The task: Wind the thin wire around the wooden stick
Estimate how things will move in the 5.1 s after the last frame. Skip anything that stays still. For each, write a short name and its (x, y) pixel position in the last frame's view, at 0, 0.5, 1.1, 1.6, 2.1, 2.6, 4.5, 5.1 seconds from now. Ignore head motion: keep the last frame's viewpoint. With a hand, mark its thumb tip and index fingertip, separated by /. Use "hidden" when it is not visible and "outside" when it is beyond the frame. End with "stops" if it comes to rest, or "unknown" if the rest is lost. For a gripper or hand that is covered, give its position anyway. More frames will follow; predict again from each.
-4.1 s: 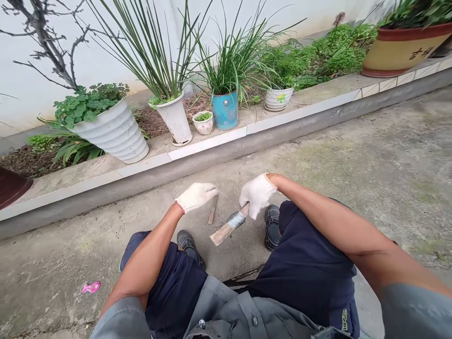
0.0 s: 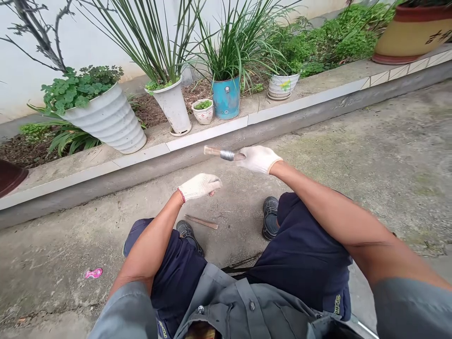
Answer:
wooden stick with wire coil: (227, 155) (219, 168) (225, 208) (212, 173) (215, 174) (220, 171) (230, 188) (237, 228)
thin metal wire: hidden hidden hidden hidden (226, 181) (236, 178) hidden hidden
left hand: (220, 184)/(212, 194) (221, 186)/(214, 195) (220, 203)/(220, 207) (221, 195)/(216, 205) (230, 195)/(227, 202) (241, 191)/(241, 197) (244, 205)/(241, 213) (232, 203)/(228, 210)
right hand: (235, 163)/(243, 162) (232, 181)/(238, 179) (250, 208)/(252, 202) (230, 175)/(235, 174) (231, 173)/(237, 173) (234, 176)/(237, 166) (241, 190)/(260, 184) (250, 206)/(253, 200)

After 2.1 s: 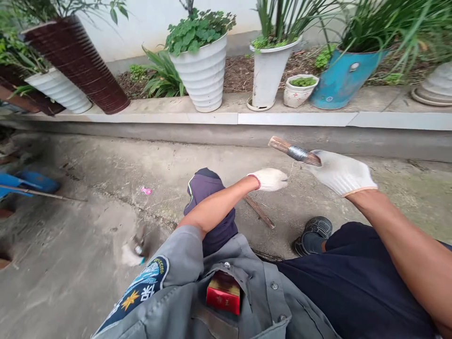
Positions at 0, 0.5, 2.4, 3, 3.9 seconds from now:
wooden stick with wire coil: (297, 153) (301, 155) (309, 175) (304, 213) hidden
thin metal wire: (291, 169) (304, 171) hidden hidden (293, 189)
left hand: (286, 185)/(279, 190) (302, 187)/(297, 193) (304, 201)/(295, 206) (288, 193)/(280, 197) (277, 183)/(270, 188)
right hand: (305, 163)/(309, 167) (307, 168)/(313, 160) (311, 184)/(336, 190) (313, 205)/(315, 202) unknown

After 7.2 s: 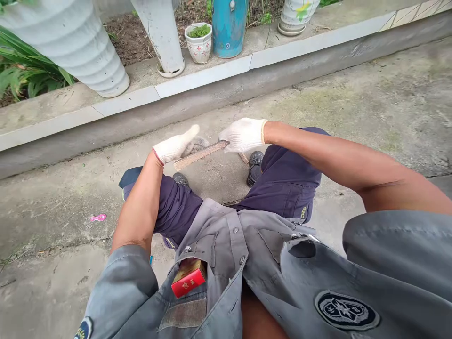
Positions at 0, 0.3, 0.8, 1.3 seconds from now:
bare wooden stick: (202, 153) (198, 131) (204, 104) (198, 118)
left hand: (203, 125)/(209, 150) (203, 125)/(213, 128) (212, 125)/(216, 126) (219, 126)/(206, 138)
right hand: (226, 153)/(230, 147) (223, 141)/(231, 137) (223, 118)/(238, 120) (213, 135)/(222, 140)

